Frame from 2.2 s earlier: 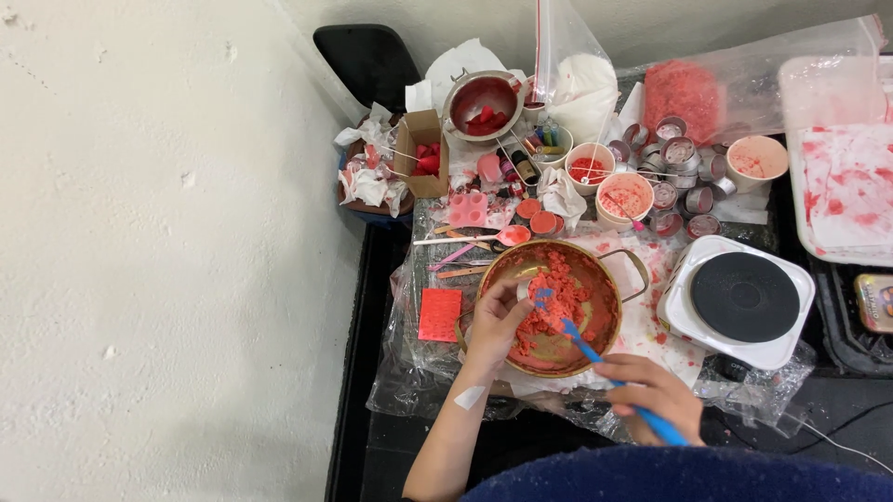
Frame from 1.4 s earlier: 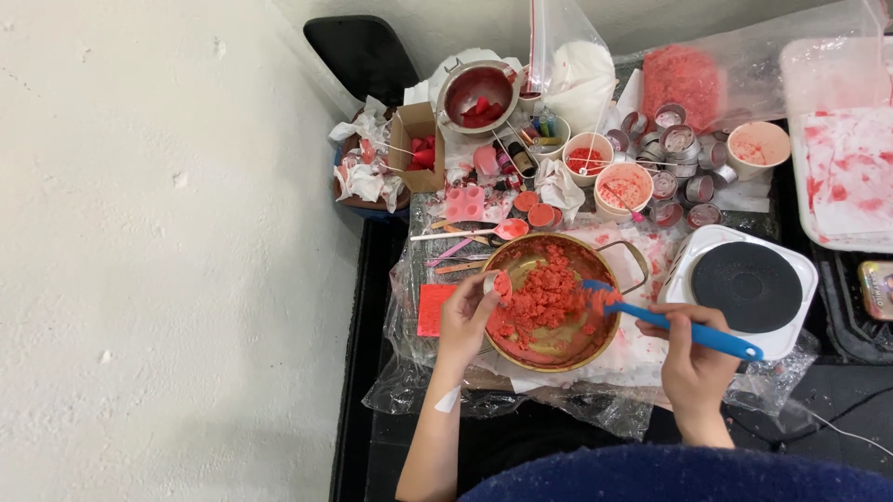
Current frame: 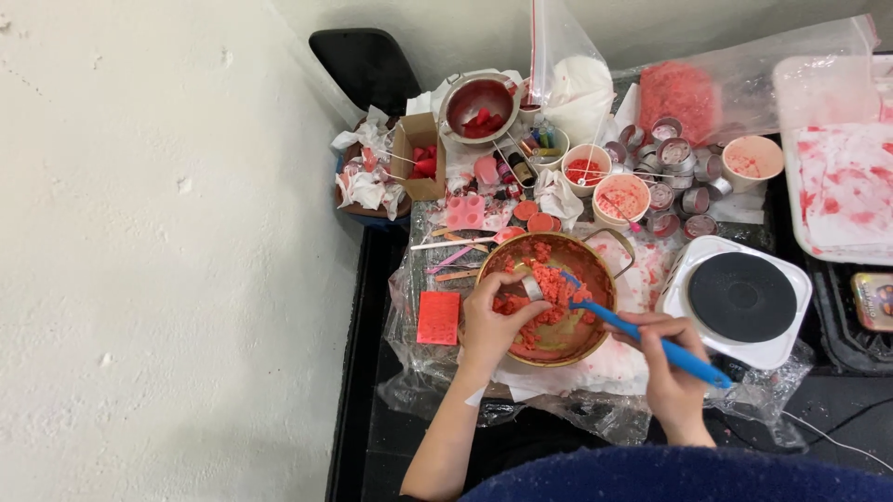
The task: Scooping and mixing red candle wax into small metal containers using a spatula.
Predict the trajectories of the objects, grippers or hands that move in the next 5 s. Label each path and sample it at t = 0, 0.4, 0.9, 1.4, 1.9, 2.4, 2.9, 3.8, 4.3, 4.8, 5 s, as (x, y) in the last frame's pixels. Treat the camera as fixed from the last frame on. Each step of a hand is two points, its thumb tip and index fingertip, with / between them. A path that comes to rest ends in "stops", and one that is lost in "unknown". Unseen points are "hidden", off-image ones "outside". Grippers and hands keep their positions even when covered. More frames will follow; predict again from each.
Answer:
blue spatula: (646, 335) (649, 335) (659, 323) (616, 354) (653, 335) (645, 337) (618, 350) (624, 340) (587, 312) (560, 332) (560, 332)
small metal tealight cup: (533, 289) (546, 297) (526, 293) (525, 288) (524, 290) (527, 286) (528, 286) (546, 303) (527, 298) stops
left hand: (549, 304)/(525, 276) (559, 316)/(538, 289) (529, 312)/(515, 280) (533, 305)/(521, 282) (532, 304)/(519, 284) (534, 300)/(524, 281) (535, 301)/(524, 282) (539, 317)/(545, 295) (531, 315)/(512, 289) (535, 319)/(517, 288) (537, 314)/(520, 286)
right hand: (648, 331)/(644, 332) (657, 328)/(651, 330) (694, 330)/(671, 328) (640, 370)/(623, 369) (697, 347)/(660, 347) (684, 339)/(652, 349) (653, 353)/(622, 357) (675, 328)/(625, 349) (573, 347)/(574, 320) (569, 316)/(565, 270) (569, 320)/(565, 270)

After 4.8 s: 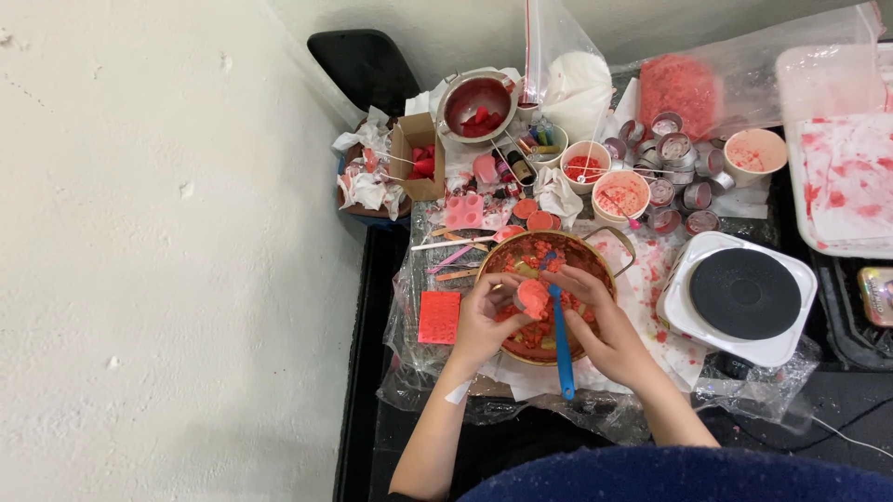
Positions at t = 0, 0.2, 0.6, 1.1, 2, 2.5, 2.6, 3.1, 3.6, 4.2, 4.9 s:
blue spatula: (560, 329) (560, 329) (560, 329) (560, 329) (560, 329) (560, 329) (560, 329) (559, 324) (615, 326) (625, 335) (634, 319)
small metal tealight cup: (530, 296) (532, 293) (530, 287) (518, 281) (508, 283) (509, 292) (499, 290) (496, 280) (518, 285) (541, 290) (551, 302)
left hand: (535, 317)/(516, 287) (537, 312)/(519, 284) (537, 301)/(514, 282) (515, 297)/(508, 278) (490, 282)/(499, 270) (515, 309)/(502, 279) (494, 298)/(492, 278) (486, 285)/(490, 265) (520, 300)/(512, 267) (544, 309)/(535, 275) (540, 320)/(552, 294)
right hand: (568, 313)/(563, 267) (568, 318)/(563, 268) (565, 331)/(567, 277) (587, 307)/(584, 268) (539, 317)/(540, 304) (545, 310)/(539, 298) (545, 320)/(548, 308) (571, 338)/(555, 325) (623, 315)/(603, 323) (658, 329)/(619, 351) (678, 293)/(647, 331)

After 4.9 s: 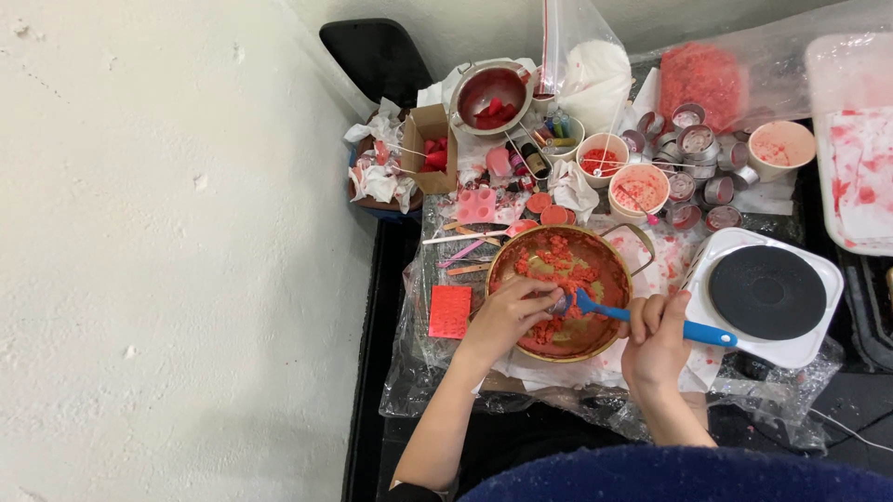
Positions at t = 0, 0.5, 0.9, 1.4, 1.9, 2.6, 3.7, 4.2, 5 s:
blue spatula: (645, 319) (647, 327) (617, 351) (615, 306) (605, 331) (610, 343) (610, 340) (576, 343) (570, 346)
small metal tealight cup: (560, 301) (530, 288) (528, 284) (513, 260) (524, 258) (534, 278) (536, 268) (527, 287) (542, 288)
left hand: (548, 319)/(560, 293) (522, 305)/(520, 274) (526, 297)/(523, 275) (522, 273)/(510, 242) (530, 274)/(523, 244) (533, 294)/(534, 272) (538, 284)/(531, 259) (512, 288)/(525, 269) (519, 279)/(544, 275)
right hand: (690, 294)/(657, 332) (692, 332)/(656, 324) (648, 376)/(617, 355) (608, 306)/(613, 308) (600, 322)/(596, 326) (610, 331)/(601, 340) (610, 329)/(604, 339) (560, 366)/(560, 342) (547, 345)/(574, 272)

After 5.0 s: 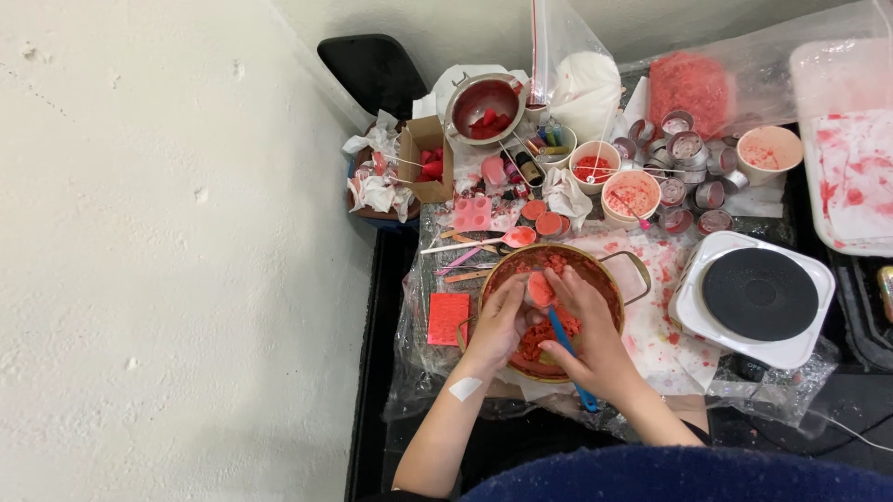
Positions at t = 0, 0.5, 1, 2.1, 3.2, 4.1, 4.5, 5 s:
small metal tealight cup: (539, 290) (537, 284) (535, 285) (529, 291) (519, 282) (534, 290) (537, 294) (551, 303)
left hand: (516, 281)/(540, 277) (523, 284)/(531, 274) (543, 297)/(522, 281) (507, 289)/(523, 275) (507, 290)/(505, 270) (513, 294)/(520, 279) (532, 312)/(524, 278) (534, 313)/(539, 284)
right hand: (544, 346)/(568, 273) (544, 349)/(577, 278) (550, 348)/(581, 274) (576, 307)/(561, 290) (566, 316)/(573, 305) (562, 310)/(569, 302) (565, 310)/(557, 286) (553, 327)/(557, 286)

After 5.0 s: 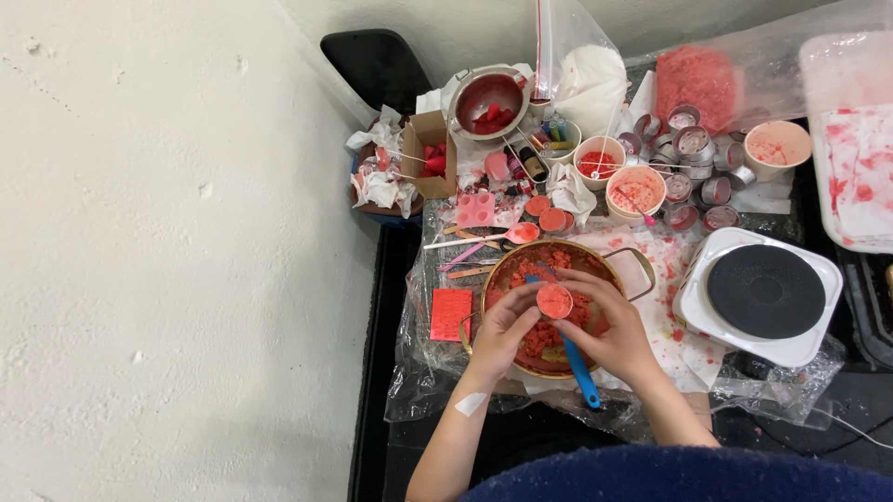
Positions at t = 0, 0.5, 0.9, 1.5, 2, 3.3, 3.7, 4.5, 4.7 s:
small metal tealight cup: (554, 301) (567, 293) (565, 293) (561, 298) (569, 290) (516, 282) (530, 284) (540, 285) (538, 284)
thin flat metal scraper: (477, 262) (477, 262) (477, 262) (480, 265) (570, 270) (591, 273) (569, 285) (546, 285) (544, 285)
left hand: (537, 311)/(543, 282) (537, 328)/(544, 318) (530, 323)/(535, 303) (475, 266)/(473, 260) (559, 307)/(552, 294) (493, 281)/(517, 266) (511, 289)/(523, 266) (526, 292)/(535, 276) (527, 292)/(530, 273)
right hand: (557, 326)/(561, 284) (565, 317)/(575, 276) (564, 318)/(574, 278) (562, 323)/(572, 284) (574, 313)/(571, 280) (571, 303)/(570, 289) (580, 297)/(576, 281) (562, 301)/(557, 286) (561, 303)/(554, 290)

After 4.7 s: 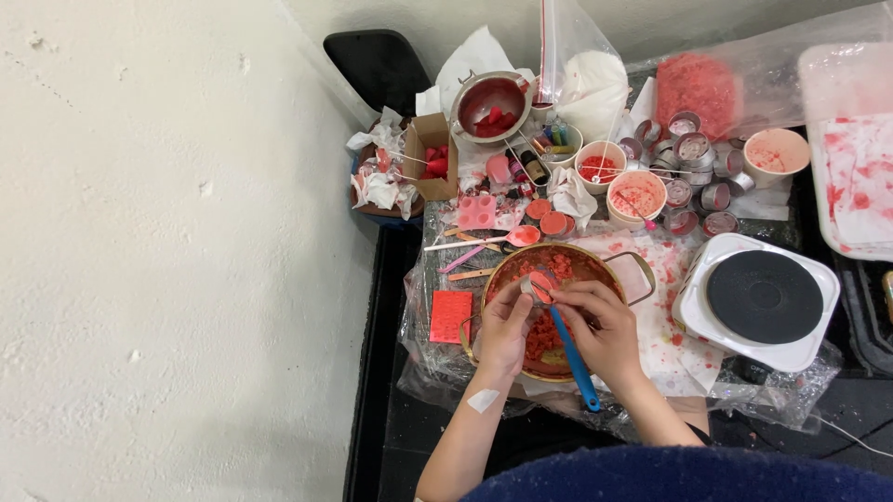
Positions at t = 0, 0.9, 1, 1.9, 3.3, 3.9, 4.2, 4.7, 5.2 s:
small metal tealight cup: (539, 287) (531, 275) (529, 277) (540, 281) (542, 282) (538, 282) (537, 295) (541, 305) (545, 301)
thin flat metal scraper: (546, 289) (575, 280) (573, 280) (550, 293) (555, 290) (580, 290) (576, 288) (579, 297) (580, 290)
left hand: (528, 295)/(531, 276) (526, 285)/(523, 262) (511, 282)/(522, 265) (522, 286)/(534, 273) (545, 298)/(533, 267) (536, 299)/(524, 269) (533, 311)/(526, 278) (538, 326)/(533, 288) (544, 321)/(538, 287)
right hand: (562, 307)/(555, 293) (584, 294)/(580, 280) (582, 295)/(577, 280) (568, 309)/(561, 295) (565, 309)/(560, 291) (587, 300)/(583, 288) (591, 298)/(593, 293) (583, 301)/(588, 290) (591, 297)/(590, 283)

